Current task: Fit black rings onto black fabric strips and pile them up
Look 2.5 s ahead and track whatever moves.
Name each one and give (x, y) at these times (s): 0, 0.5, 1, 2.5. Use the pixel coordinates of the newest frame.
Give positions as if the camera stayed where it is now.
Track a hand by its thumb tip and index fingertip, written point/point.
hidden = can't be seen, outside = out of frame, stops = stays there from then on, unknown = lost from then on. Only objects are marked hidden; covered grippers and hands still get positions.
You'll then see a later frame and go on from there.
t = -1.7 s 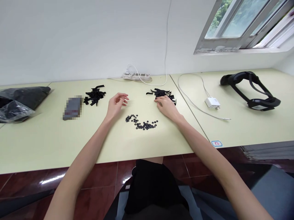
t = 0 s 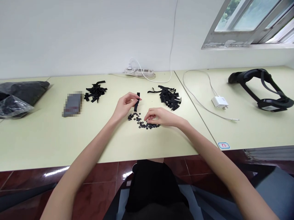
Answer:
black fabric strip: (137, 102) (140, 102) (144, 100) (149, 104)
small black ring: hidden hidden (148, 120) (150, 104)
left hand: (139, 99)/(139, 99) (144, 103)/(143, 98) (145, 106)/(147, 95) (151, 109)/(152, 99)
right hand: (148, 121)/(146, 122) (149, 117)/(148, 120) (149, 119)/(148, 121) (149, 104)/(151, 103)

